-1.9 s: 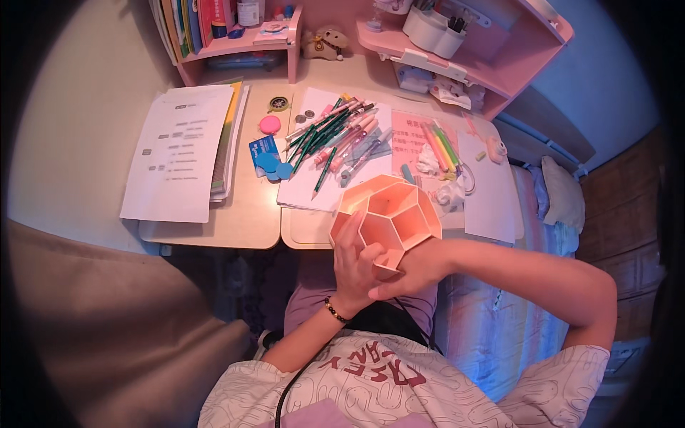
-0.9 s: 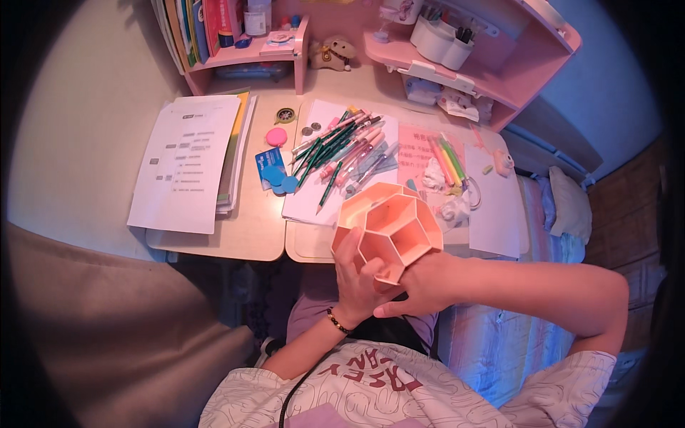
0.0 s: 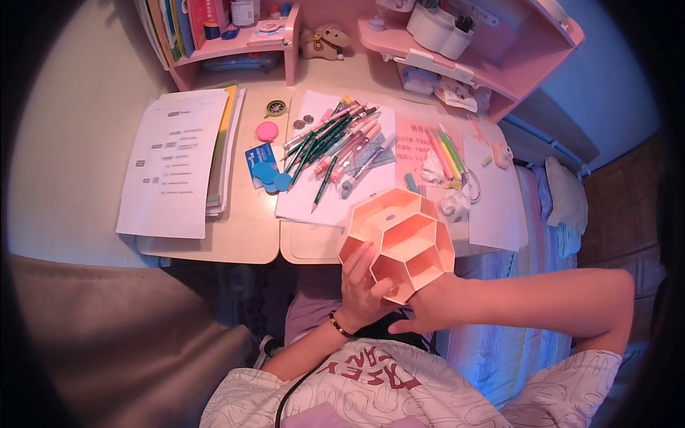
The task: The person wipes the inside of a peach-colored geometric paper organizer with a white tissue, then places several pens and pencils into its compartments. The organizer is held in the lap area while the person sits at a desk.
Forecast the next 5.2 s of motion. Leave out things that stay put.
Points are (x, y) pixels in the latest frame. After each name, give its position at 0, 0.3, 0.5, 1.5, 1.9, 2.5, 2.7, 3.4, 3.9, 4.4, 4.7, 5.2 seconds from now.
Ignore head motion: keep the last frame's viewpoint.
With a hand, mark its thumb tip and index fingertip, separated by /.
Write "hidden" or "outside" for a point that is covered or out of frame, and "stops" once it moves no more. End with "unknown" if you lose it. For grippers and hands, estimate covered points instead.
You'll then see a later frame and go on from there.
peach geometric pen organizer: (396, 244) (396, 246) (393, 242) (394, 239) (394, 234) (392, 231) (391, 231) (393, 228) (392, 227) (392, 226) (391, 226) (383, 225)
left hand: (407, 286)/(392, 278) (404, 285)/(389, 278) (405, 284)/(387, 271) (396, 272)/(384, 265) (399, 271)/(386, 258) (398, 263)/(382, 254) (396, 260)/(381, 247) (397, 260)/(381, 250) (398, 258)/(381, 244) (398, 256)/(381, 248) (395, 256)/(381, 248) (402, 264)/(372, 245)
right hand: (393, 329)/(397, 297) (381, 333)/(380, 301) (381, 327)/(380, 300) (370, 322)/(383, 305) (368, 305)/(372, 282) (373, 301)/(382, 276) (372, 302)/(382, 278) (376, 303)/(391, 285) (368, 293)/(377, 271) (362, 294)/(363, 267) (367, 302)/(365, 280) (403, 288)/(395, 282)

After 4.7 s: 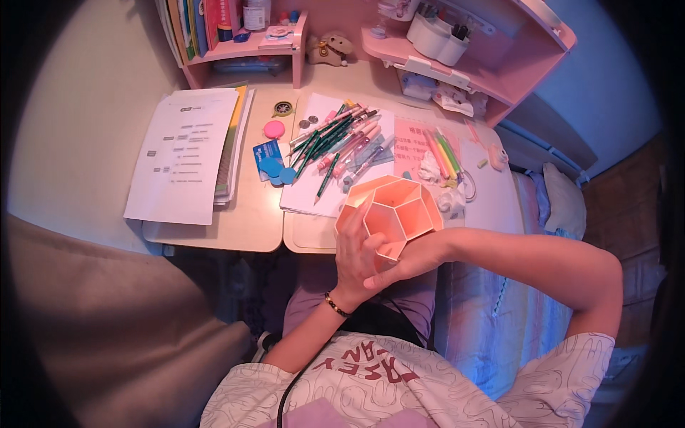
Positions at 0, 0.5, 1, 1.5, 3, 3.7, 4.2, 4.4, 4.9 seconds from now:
peach geometric pen organizer: (390, 218) (381, 216) (377, 229) (383, 232) (385, 221) (367, 224) (386, 250) stops
crumpled white tissue: hidden hidden (467, 254) (455, 244) (468, 237) (387, 234) (430, 275) hidden hidden
left hand: (393, 247)/(379, 238) (400, 255)/(371, 234) (387, 267)/(355, 255) (389, 271)/(364, 256) (401, 242)/(388, 203) (384, 263)/(370, 232) (406, 301)/(399, 272) (409, 297)/(400, 266) (405, 299)/(393, 275)
right hand: (366, 288)/(364, 271) (400, 266)/(393, 269) (521, 239)/(480, 242) (481, 241)/(459, 229) (469, 248)/(477, 231) (414, 268)/(406, 249) (444, 306)/(439, 283) (431, 303)/(426, 289) (418, 315)/(412, 309)

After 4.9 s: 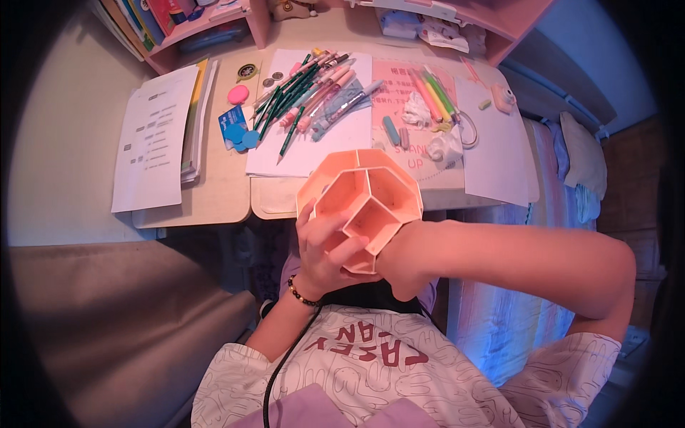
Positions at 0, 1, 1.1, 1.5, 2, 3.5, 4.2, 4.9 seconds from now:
peach geometric pen organizer: (360, 209) (360, 205) (358, 199) (357, 203) (402, 188) (358, 194) (358, 205) (346, 205)
left hand: (387, 267)/(364, 240) (383, 262)/(366, 249) (384, 259)/(360, 239) (371, 266)/(337, 224) (369, 274)/(374, 212) (348, 281)/(359, 252) (332, 275)/(356, 255) (341, 285)/(354, 263)
right hand: (402, 286)/(399, 278) (368, 286)/(352, 235) (372, 282)/(364, 229) (468, 187)/(460, 157) (448, 218)/(428, 197) (390, 249)/(408, 221) (393, 242)/(398, 230) (374, 253)/(386, 229)

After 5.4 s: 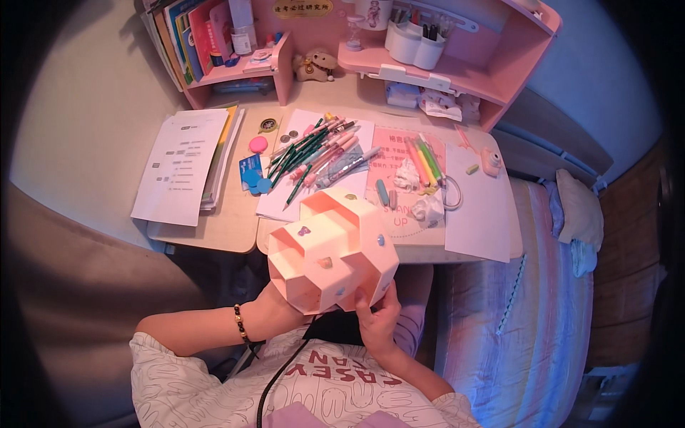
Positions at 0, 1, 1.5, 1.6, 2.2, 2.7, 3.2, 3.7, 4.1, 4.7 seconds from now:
peach geometric pen organizer: (333, 250) (335, 247) (342, 248) (345, 247) (339, 252) (339, 254) (335, 254) (341, 249) (335, 250) (349, 242)
left hand: (328, 304)/(339, 282) (328, 315)/(340, 291) (336, 306)/(350, 281) (335, 303)/(348, 279) (329, 324)/(343, 297) (327, 309)/(342, 288) (316, 318)/(329, 304) (330, 312)/(348, 283) (325, 314)/(336, 289) (327, 299)/(342, 281)
right hand: (356, 290)/(368, 275) (355, 290)/(365, 272) (356, 294)/(368, 279) (358, 293)/(369, 280) (358, 292)/(368, 279) (355, 298)/(368, 281) (350, 300)/(364, 281) (358, 289)/(368, 272) (350, 295)/(362, 277) (370, 281)/(372, 271)

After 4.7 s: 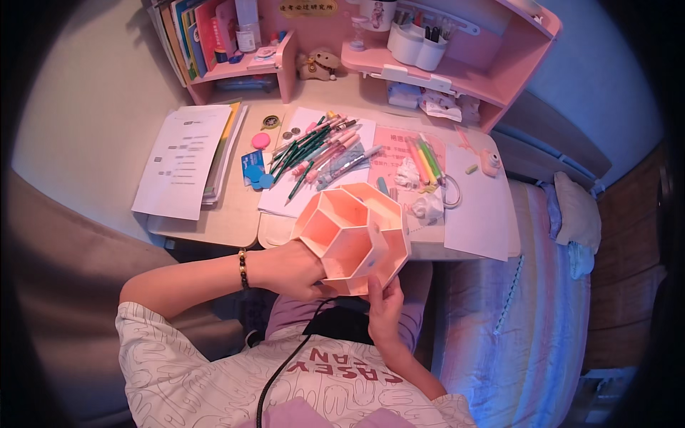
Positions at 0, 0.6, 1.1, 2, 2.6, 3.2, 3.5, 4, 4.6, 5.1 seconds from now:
peach geometric pen organizer: (350, 239) (380, 247) (373, 247) (358, 247) (370, 238) (386, 247) (391, 245) (372, 252) (387, 241) (377, 239)
crumpled white tissue: hidden (296, 240) (338, 277) hidden hidden (348, 277) (307, 257) hidden hidden hidden
left hand: (329, 294)/(343, 276) (295, 262)/(292, 236) (313, 295)/(326, 278) (319, 279)/(334, 270) (327, 280)/(342, 267) (319, 287)/(327, 275) (295, 280)/(297, 262) (307, 304)/(313, 300) (329, 282)/(336, 275) (322, 283)/(322, 280)
right hand: (370, 277)/(373, 268) (405, 282)/(397, 270) (402, 283)/(391, 272) (378, 283)/(381, 272) (398, 275)/(399, 262) (423, 277)/(415, 263) (428, 279)/(418, 264) (409, 287)/(411, 270) (416, 272)/(414, 261) (405, 274)/(408, 260)

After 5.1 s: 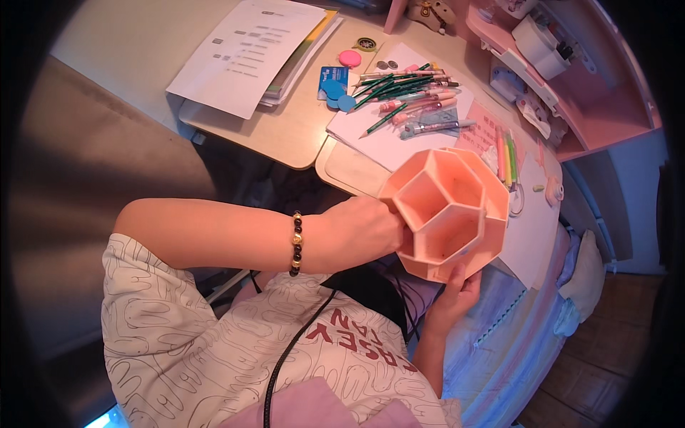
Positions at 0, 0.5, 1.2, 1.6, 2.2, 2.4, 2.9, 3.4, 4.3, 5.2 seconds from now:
peach geometric pen organizer: (444, 215) (449, 214) (438, 220) (422, 222) (422, 196) (426, 190) (424, 181) (413, 170) (421, 173) (420, 181)
crumpled white tissue: hidden (400, 225) (389, 242) (381, 253) (388, 232) (390, 225) (394, 208) (390, 191) (415, 202) (409, 227)
left hand: (375, 241)/(375, 238) (370, 235)/(378, 222) (365, 266)/(374, 256) (348, 272)/(372, 257) (378, 250)/(403, 229) (382, 238)/(402, 224) (357, 210)/(382, 195) (359, 197)/(366, 192) (382, 217)/(391, 204) (388, 230)/(394, 220)
right hand: (459, 265)/(464, 250) (467, 261)/(468, 247) (454, 270)/(457, 254) (443, 272)/(447, 258) (454, 237)/(479, 215) (466, 224)/(493, 197) (462, 209)/(496, 169) (464, 184)/(486, 143) (463, 198)/(490, 158) (464, 210)/(492, 172)

